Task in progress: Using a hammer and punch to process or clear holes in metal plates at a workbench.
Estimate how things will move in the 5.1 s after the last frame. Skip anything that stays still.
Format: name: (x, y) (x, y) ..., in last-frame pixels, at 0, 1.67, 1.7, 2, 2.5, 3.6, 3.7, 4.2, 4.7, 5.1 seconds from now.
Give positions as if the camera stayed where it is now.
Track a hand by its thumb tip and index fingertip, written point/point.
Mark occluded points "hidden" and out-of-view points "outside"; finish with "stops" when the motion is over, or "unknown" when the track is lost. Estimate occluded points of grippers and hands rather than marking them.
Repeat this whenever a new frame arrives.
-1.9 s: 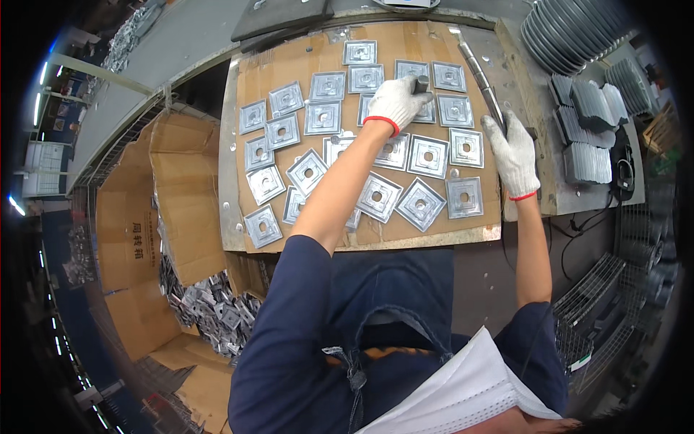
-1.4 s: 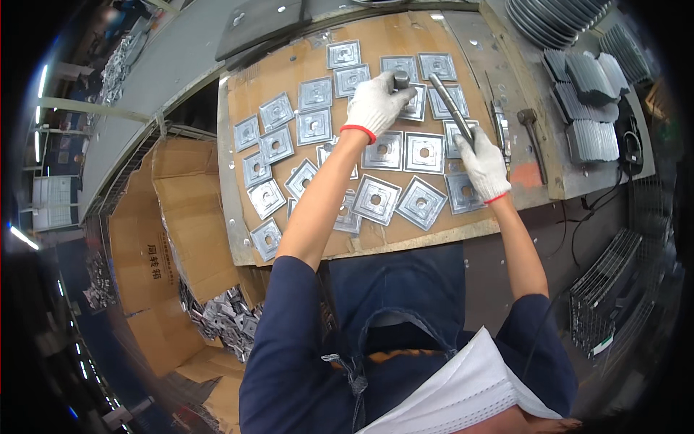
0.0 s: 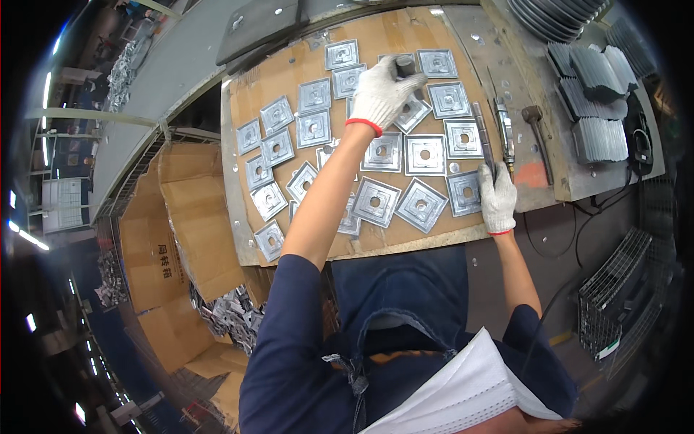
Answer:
short dark steel punch: (404, 67) (454, 79) (454, 80) (452, 79) (455, 74) (427, 43) (426, 43) (435, 45) (431, 46) (435, 42)
long steel striking rod: (485, 141) (508, 45) (509, 43) (485, 51) (505, 118) (517, 123) stops
left hand: (424, 76)/(408, 67) (459, 95)/(448, 82) (458, 95)/(448, 83) (458, 94)/(444, 82) (461, 91)/(449, 78) (438, 54)/(426, 45) (437, 54)/(424, 45) (444, 56)/(429, 45) (437, 57)/(426, 47) (448, 50)/(436, 42)
right hand: (479, 166)/(485, 166) (509, 77)/(516, 79) (510, 75)/(517, 77) (483, 89)/(497, 89) (499, 128)/(508, 128) (517, 148)/(529, 144) (516, 149)/(529, 146) (516, 149)/(528, 146) (512, 145)/(520, 148) (515, 145)/(522, 148)

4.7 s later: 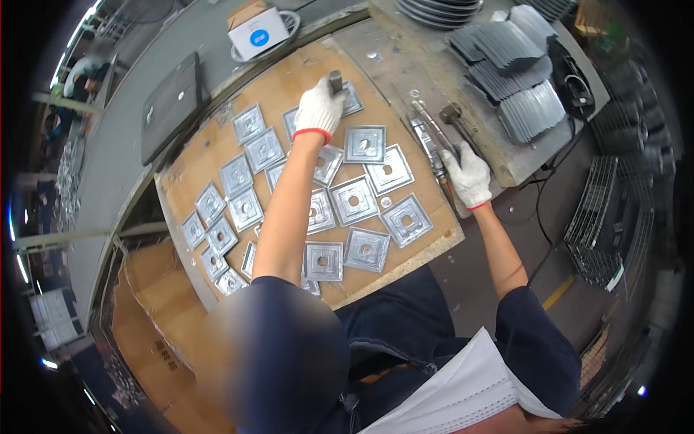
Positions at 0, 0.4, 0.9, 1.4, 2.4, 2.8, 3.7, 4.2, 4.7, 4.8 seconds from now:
short dark steel punch: (335, 81) (337, 77) (343, 76) (342, 76) (324, 71) (336, 83) (341, 83) (341, 83) (349, 75) (347, 79)
long steel striking rod: (436, 130) (438, 129) (388, 47) (351, 49) (395, 88) (399, 103) (370, 61) (366, 84) (406, 96) (394, 81)
left hand: (343, 92)/(331, 84) (352, 82)/(339, 76) (356, 84)/(340, 81) (354, 84)/(340, 82) (339, 73)/(324, 69) (350, 87)/(336, 82) (354, 92)/(340, 84) (355, 92)/(340, 86) (361, 86)/(348, 74) (358, 87)/(346, 75)
right hand: (444, 152)/(453, 150) (445, 151)/(455, 149) (403, 84)/(415, 84) (367, 70)/(384, 67) (406, 117)/(421, 110) (409, 125)/(423, 121) (386, 92)/(401, 90) (385, 107)/(404, 106) (413, 120)/(427, 116) (402, 105)/(416, 103)

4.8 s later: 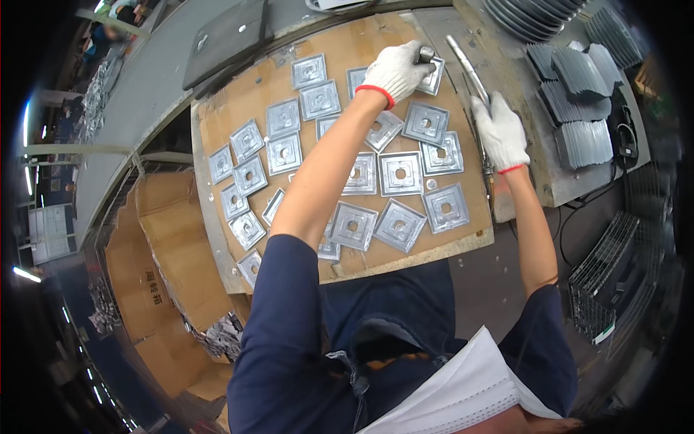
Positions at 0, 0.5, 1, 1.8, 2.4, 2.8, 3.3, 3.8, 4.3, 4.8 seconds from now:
short dark steel punch: (425, 55) (428, 57) (370, 50) (367, 59) (368, 60) (367, 62) (373, 50) (375, 63) (365, 49) (305, 78)
long steel striking rod: (470, 73) (454, 81) (472, 110) (474, 108) (431, 35) (387, 51) (428, 83) (410, 71) (427, 110) (413, 119)
square metal plate: (357, 80) (357, 80) (357, 80) (357, 80) (357, 80) (357, 80) (379, 76) (382, 83) stops
left hand: (435, 67)/(425, 52) (436, 71)/(430, 55) (385, 59)/(370, 51) (380, 68)/(364, 59) (378, 70)/(364, 64) (380, 71)/(366, 64) (384, 61)/(375, 52) (383, 77)/(381, 63) (377, 64)/(368, 51) (319, 81)/(311, 77)
right hand: (472, 98)/(483, 101) (459, 92)/(474, 96) (478, 135)/(492, 130) (481, 132)/(491, 131) (438, 65)/(448, 68) (402, 72)/(421, 74) (435, 107)/(450, 111) (418, 93)/(437, 94) (440, 138)/(453, 138) (426, 147)/(440, 146)

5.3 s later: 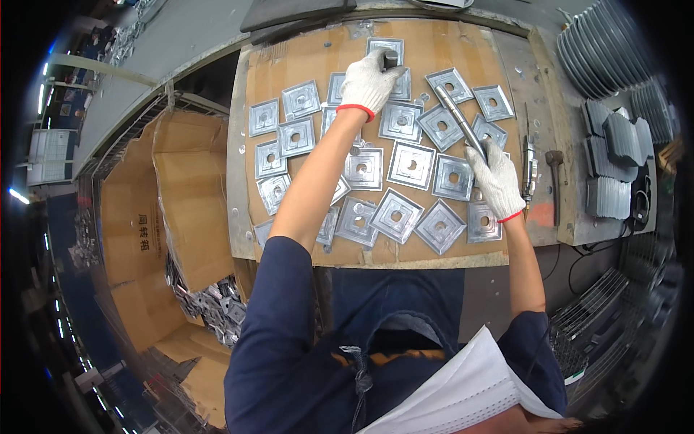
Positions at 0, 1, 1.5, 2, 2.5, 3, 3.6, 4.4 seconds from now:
short dark steel punch: (389, 60) (394, 60) (404, 53) (394, 48) (337, 60) (350, 67) stops
long steel striking rod: (461, 123) (419, 56) (453, 90) (442, 82) (451, 107) (406, 97) (436, 98) (373, 58)
square metal plate: (398, 86) (398, 86) (409, 79) (405, 76) (371, 74) (374, 74) (405, 87) (391, 89)
left hand: (402, 69)/(389, 59) (403, 74)/(389, 65) (414, 67)/(405, 54) (407, 65)/(393, 51) (351, 68)/(340, 61) (358, 77)/(350, 70) stops
right hand: (468, 150)/(477, 152) (433, 85)/(450, 91) (459, 114)/(472, 119) (450, 108)/(464, 113) (460, 133)/(470, 132) (417, 113)/(434, 119) (446, 110)/(464, 113) (389, 85)/(411, 89)

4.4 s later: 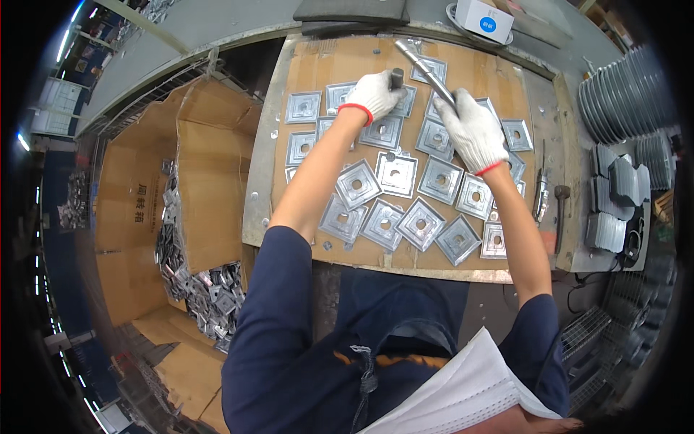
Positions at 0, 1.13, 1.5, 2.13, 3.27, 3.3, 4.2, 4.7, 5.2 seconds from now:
short dark steel punch: (396, 79) (400, 69) (334, 72) (343, 74) (340, 73) (339, 74) (342, 58) (297, 76) (296, 87)
long steel striking rod: (427, 74) (439, 81) (462, 111) (415, 100) (363, 70) (367, 68) (389, 85) (418, 121) (398, 122)
square metal plate: (338, 97) (338, 97) (338, 97) (338, 97) (338, 97) (338, 97) (355, 80) (343, 89) (343, 89)
left hand: (405, 92)/(391, 83) (409, 82)/(400, 69) (350, 77)/(338, 76) (355, 83)/(339, 76) (353, 82)/(339, 77) (353, 82)/(339, 78) (354, 70)/(345, 59) (310, 83)/(302, 79) (306, 93)/(298, 91)
right hand: (439, 101)/(454, 109) (447, 101)/(459, 109) (470, 131)/(480, 135) (427, 121)/(443, 125) (376, 99)/(395, 95) (381, 97)/(400, 95) (402, 105)/(416, 104) (426, 143)/(439, 143) (409, 143)/(423, 142)

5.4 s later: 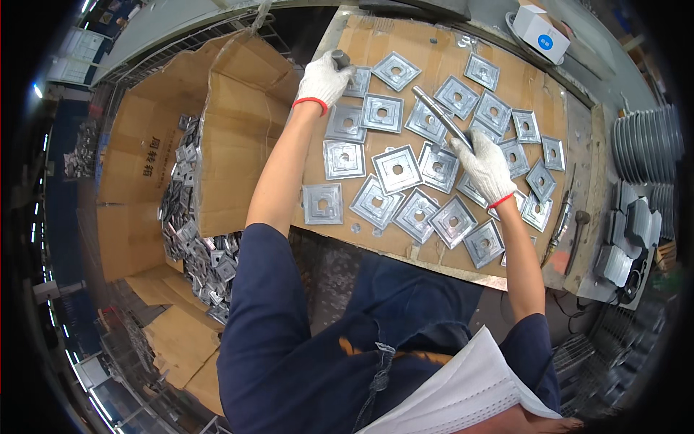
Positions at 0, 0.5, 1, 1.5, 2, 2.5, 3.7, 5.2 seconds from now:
short dark steel punch: (340, 60) (344, 59) (345, 58) (335, 48) (338, 61) (330, 43) (478, 50) (487, 58)
long steel striking rod: (442, 117) (364, 39) (370, 57) (392, 63) (371, 64) (427, 110) (486, 177) (539, 68)
square metal plate: (358, 82) (358, 82) (358, 82) (352, 69) (352, 79) (337, 80) stops
left hand: (353, 69)/(343, 65) (357, 68)/(347, 63) (354, 67)/(340, 62) (348, 57)/(339, 55) (342, 72)/(337, 64) (341, 47)/(335, 44) (487, 66)/(475, 54) (495, 73)/(478, 60)
right hand: (453, 141)/(463, 142) (384, 66)/(402, 66) (384, 82)/(401, 82) (402, 95)/(415, 94) (385, 81)/(398, 82) (439, 141)/(450, 143) (490, 205)/(492, 206) (536, 79)/(539, 84)

